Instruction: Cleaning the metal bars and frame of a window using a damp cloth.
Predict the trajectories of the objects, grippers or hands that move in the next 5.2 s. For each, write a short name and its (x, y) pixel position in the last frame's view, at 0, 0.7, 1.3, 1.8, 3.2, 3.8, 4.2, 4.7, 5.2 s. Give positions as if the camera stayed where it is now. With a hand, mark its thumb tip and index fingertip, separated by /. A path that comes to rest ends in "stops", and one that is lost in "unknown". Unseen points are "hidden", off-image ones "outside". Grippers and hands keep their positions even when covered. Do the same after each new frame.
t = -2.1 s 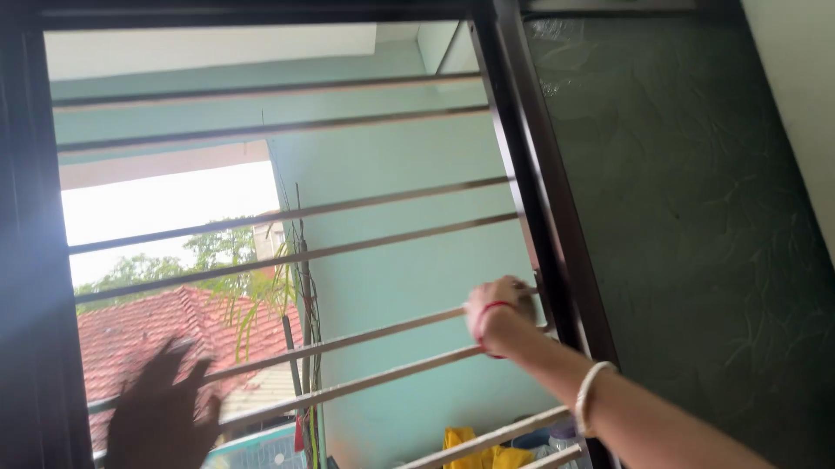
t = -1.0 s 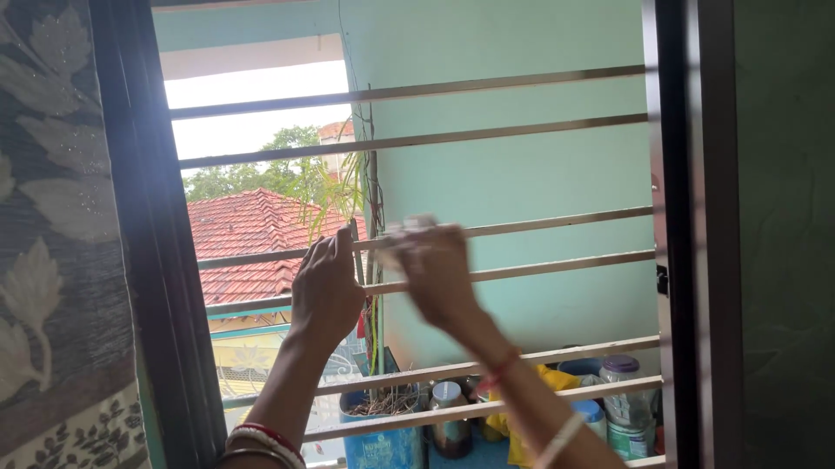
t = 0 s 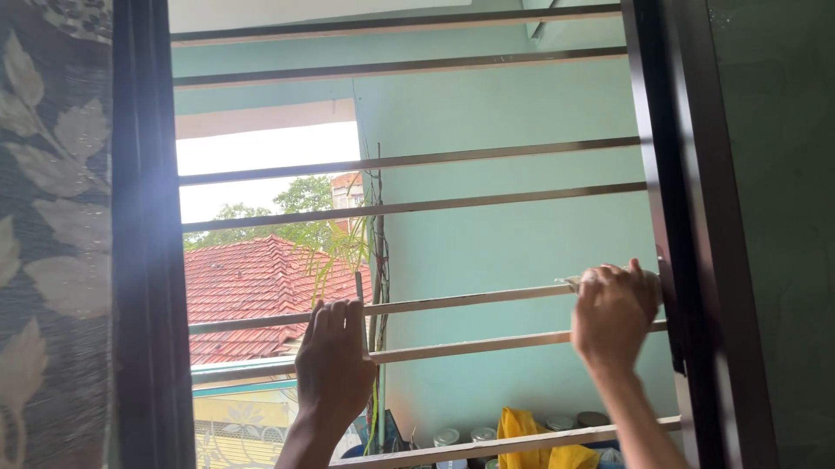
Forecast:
small grey-white cleaning cloth: (584, 281) (545, 287) (561, 298) (293, 339) (593, 301) (285, 333) (610, 294) (276, 336) (595, 286)
left hand: (351, 346)/(356, 307) (352, 354)/(358, 311) (298, 345)/(315, 295) (256, 335)/(250, 307) (250, 336)/(255, 314) (248, 332)/(255, 317) (253, 337)/(257, 314) (251, 330)/(255, 303) (256, 328)/(261, 303)
right hand: (590, 276)/(584, 282) (533, 301)/(527, 288) (554, 303)/(552, 296) (299, 343)/(300, 342) (579, 302)/(582, 284) (308, 343)/(285, 333) (597, 308)/(607, 279) (281, 373)/(274, 325) (588, 291)/(593, 284)

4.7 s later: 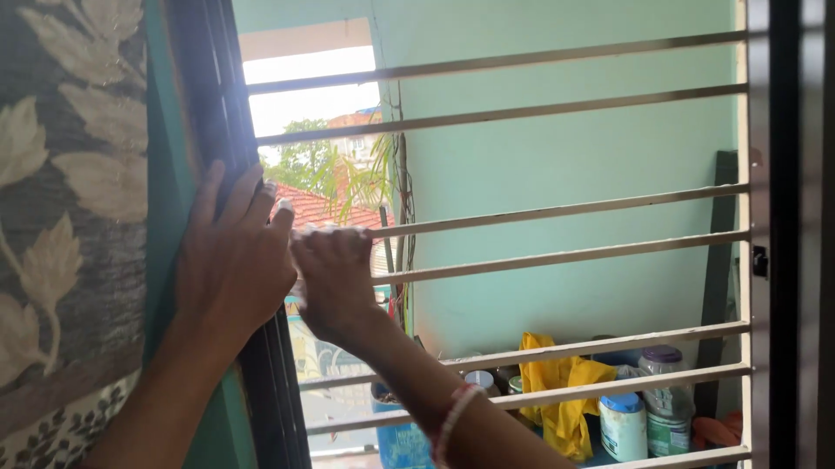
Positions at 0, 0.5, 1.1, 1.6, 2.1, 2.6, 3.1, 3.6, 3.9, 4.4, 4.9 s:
small grey-white cleaning cloth: (300, 254) (620, 204) (394, 230) (614, 114) (427, 117) (657, 107) (431, 120) (630, 98) (349, 137) (544, 112) (303, 151)
left hand: (281, 239)/(282, 213) (286, 236)/(289, 213) (275, 246)/(269, 221) (391, 169)/(386, 115) (421, 126)/(377, 94) (439, 125)/(392, 135) (432, 115)/(361, 77) (428, 114)/(367, 82) (342, 123)/(322, 80) (270, 143)/(252, 105) (249, 137)/(246, 104)
right hand: (307, 288)/(298, 243) (612, 209)/(618, 203) (407, 242)/(399, 220) (627, 121)/(612, 108) (416, 150)/(409, 125) (658, 114)/(668, 82) (402, 150)/(402, 119) (584, 123)/(594, 91) (320, 150)/(316, 146) (534, 130)/(521, 122) (327, 167)/(304, 154)

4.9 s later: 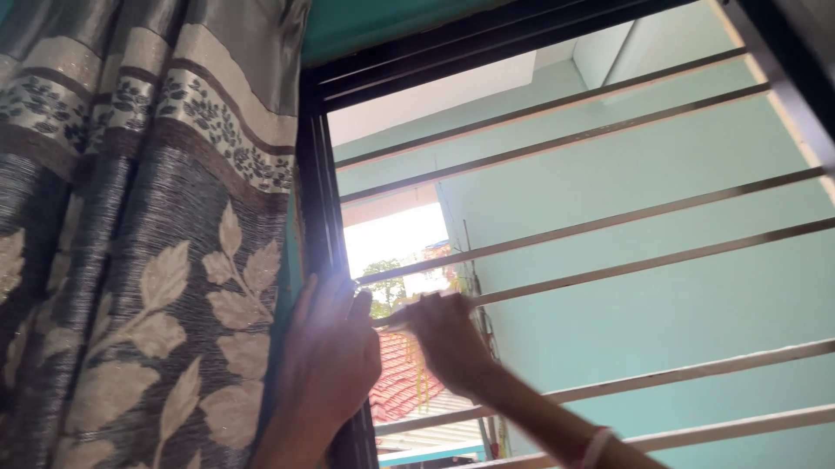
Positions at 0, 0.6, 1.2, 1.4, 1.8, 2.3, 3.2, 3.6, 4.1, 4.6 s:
small grey-white cleaning cloth: (402, 317) (430, 319) (459, 318) (402, 318) (652, 275) (407, 320) outside hidden hidden hidden
left hand: (369, 322)/(366, 295) (366, 328)/(364, 320) (365, 332)/(359, 325) (359, 333)/(356, 327) (356, 335)/(351, 328) (355, 328)/(350, 323) outside unknown
right hand: (423, 329)/(403, 319) (455, 335)/(419, 325) (485, 330)/(447, 325) (392, 356)/(369, 330) (648, 293)/(638, 277) (425, 335)/(401, 321) outside unknown

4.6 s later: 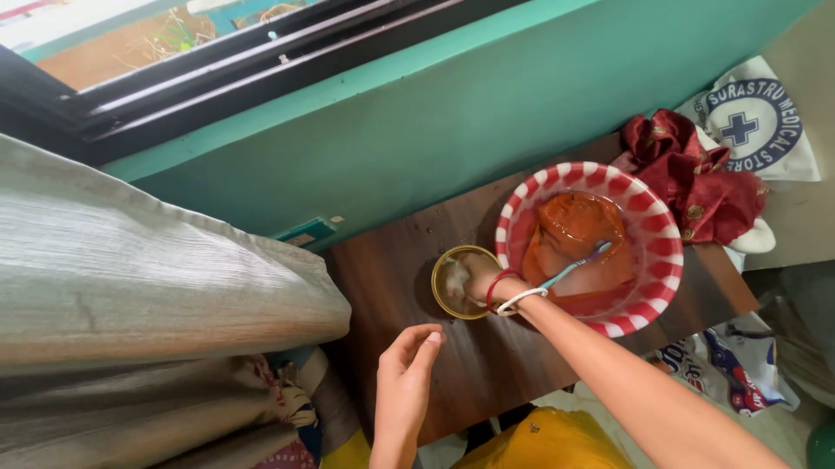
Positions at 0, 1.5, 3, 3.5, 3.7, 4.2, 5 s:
small grey-white cleaning cloth: (457, 279) (506, 301) hidden hidden hidden hidden hidden
right hand: (468, 290)/(458, 274) (490, 286)/(483, 272) unknown

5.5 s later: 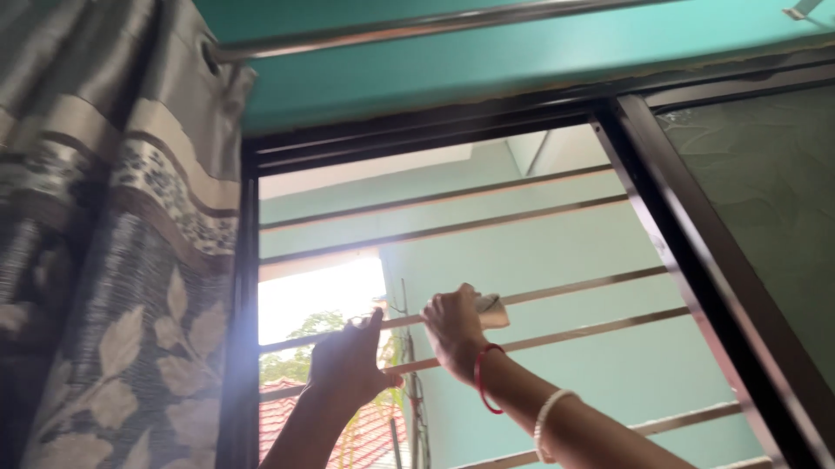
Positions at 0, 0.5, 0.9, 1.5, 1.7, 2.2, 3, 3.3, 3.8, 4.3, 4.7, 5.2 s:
small grey-white cleaning cloth: (488, 310) (603, 275) (388, 308) (546, 295) (547, 300) (531, 301) (507, 303) (305, 334) (312, 344) (503, 320) (297, 353) (337, 338)
left hand: (398, 381)/(377, 312) (294, 350)/(277, 309) (304, 351)/(284, 304) (280, 349)/(283, 317) (274, 336)/(275, 307) (264, 321)/(263, 296) (276, 327)/(265, 323) (268, 327)/(262, 326) (273, 338)/(264, 332) (281, 343)/(272, 336) (275, 329)/(259, 296) (266, 338)/(258, 307)
right hand: (453, 333)/(460, 324) (615, 287)/(607, 280) (372, 341)/(356, 309) (548, 316)/(525, 295) (551, 319)/(526, 282) (272, 359)/(271, 338) (511, 312)/(494, 296) (307, 346)/(295, 338) (317, 353)/(309, 348) (514, 325)/(488, 298) (290, 368)/(272, 352) (358, 349)/(333, 337)

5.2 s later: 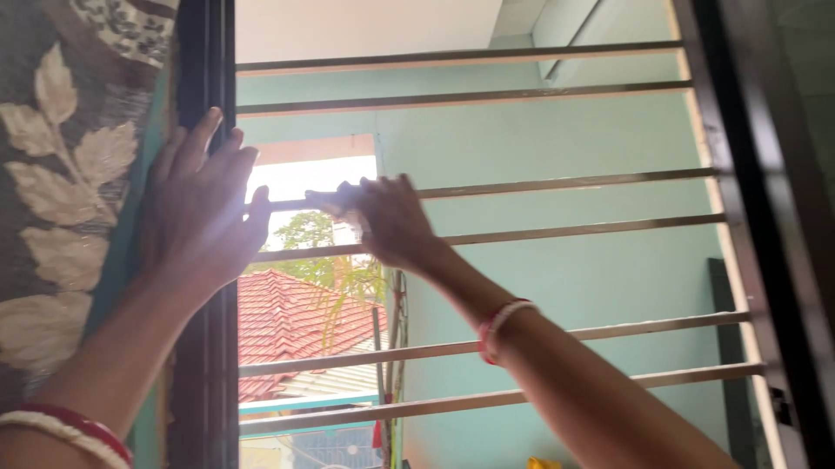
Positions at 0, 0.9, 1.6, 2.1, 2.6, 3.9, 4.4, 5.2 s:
small grey-white cleaning cloth: (337, 203) (295, 192) (618, 180) (403, 186) (572, 118) (642, 16) (408, 99) (408, 122)
left hand: (262, 189)/(252, 155) (255, 197)/(268, 172) (382, 232)/(371, 193) (377, 225)/(364, 194) (389, 188)/(370, 193) (385, 182)/(343, 180) (374, 186)/(348, 173) (234, 110)/(238, 48)
right hand: (358, 217)/(333, 203) (318, 208)/(288, 189) (643, 191)/(630, 194) (438, 196)/(411, 177) (594, 117)/(591, 123) (623, 68)/(629, 83) (374, 119)/(386, 117) (412, 129)/(410, 120)

